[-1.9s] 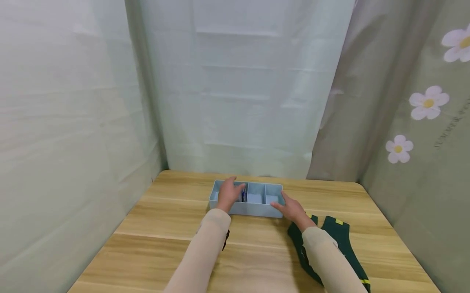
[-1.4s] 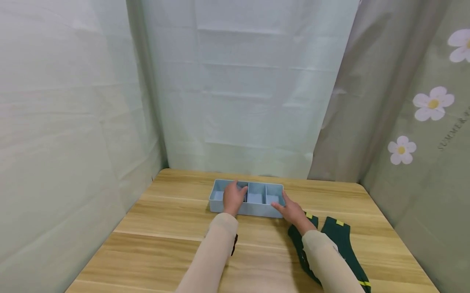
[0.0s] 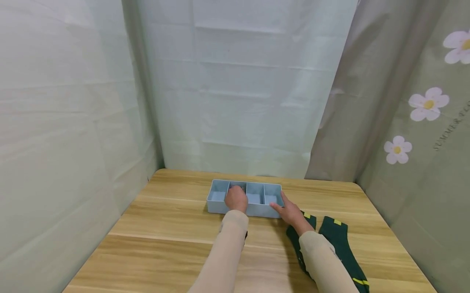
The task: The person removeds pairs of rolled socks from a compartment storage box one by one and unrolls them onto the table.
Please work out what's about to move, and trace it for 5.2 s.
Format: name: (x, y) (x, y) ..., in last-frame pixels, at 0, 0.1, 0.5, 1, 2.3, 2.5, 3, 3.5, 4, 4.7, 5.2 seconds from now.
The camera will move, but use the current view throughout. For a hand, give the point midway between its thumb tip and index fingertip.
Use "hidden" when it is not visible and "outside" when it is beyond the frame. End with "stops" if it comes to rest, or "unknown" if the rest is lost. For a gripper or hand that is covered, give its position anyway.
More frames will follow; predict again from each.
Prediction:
pair of gray socks with blue trim: (242, 191) (242, 191) (242, 192) (242, 190) (256, 187) (259, 190) (262, 192) (261, 206) (257, 222) (253, 245) (254, 250)
left hand: (233, 196) (233, 196) (233, 198) (234, 190) (248, 186) (251, 186) (252, 186) (252, 200) (247, 223) (241, 247) (244, 249)
right hand: (269, 198) (269, 197) (270, 198) (271, 199) (256, 185) (254, 189) (260, 190) (258, 207) (253, 224) (250, 247) (250, 252)

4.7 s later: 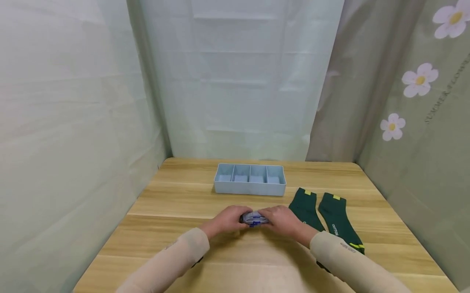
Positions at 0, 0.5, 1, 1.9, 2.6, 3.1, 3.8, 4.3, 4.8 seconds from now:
pair of gray socks with blue trim: (254, 218) (255, 222) (254, 223) (251, 221) (250, 221) (247, 221) (245, 220) (243, 220) (240, 219)
left hand: (244, 220) (246, 221) (245, 217) (240, 213) (238, 213) (232, 215) (228, 211) (224, 209) (218, 208)
right hand: (252, 219) (252, 224) (250, 228) (248, 244) (250, 245) (247, 237) (243, 240) stops

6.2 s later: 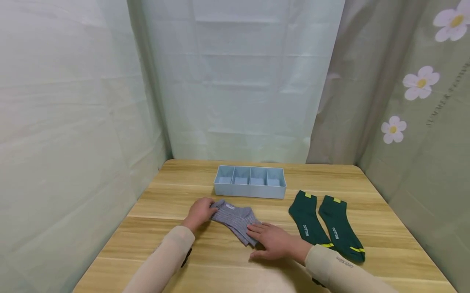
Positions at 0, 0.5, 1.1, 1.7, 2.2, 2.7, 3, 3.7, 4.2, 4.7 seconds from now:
pair of gray socks with blue trim: (236, 219) (236, 219) (234, 218) (235, 219) (237, 217) (238, 216) (240, 216) (243, 217) (246, 218) (246, 221)
left hand: (207, 209) (205, 206) (202, 199) (208, 209) (205, 213) (206, 217) (209, 219) (212, 233) (229, 222) (230, 233)
right hand: (240, 244) (240, 245) (239, 243) (238, 243) (246, 233) (247, 226) (244, 229) (255, 223) (253, 222) (254, 218)

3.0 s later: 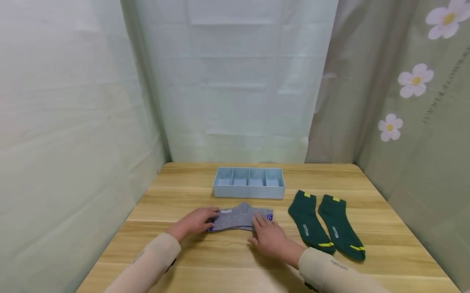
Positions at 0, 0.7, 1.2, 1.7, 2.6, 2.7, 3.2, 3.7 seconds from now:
pair of gray socks with blue trim: (240, 217) (242, 218) (246, 220) (246, 222) (249, 229) stops
left hand: (209, 221) (212, 235) (228, 224) (230, 235) (240, 229) (239, 229) (223, 223) (226, 220)
right hand: (244, 230) (255, 224) (253, 223) (254, 219) (246, 220) (245, 220) (251, 221) unknown

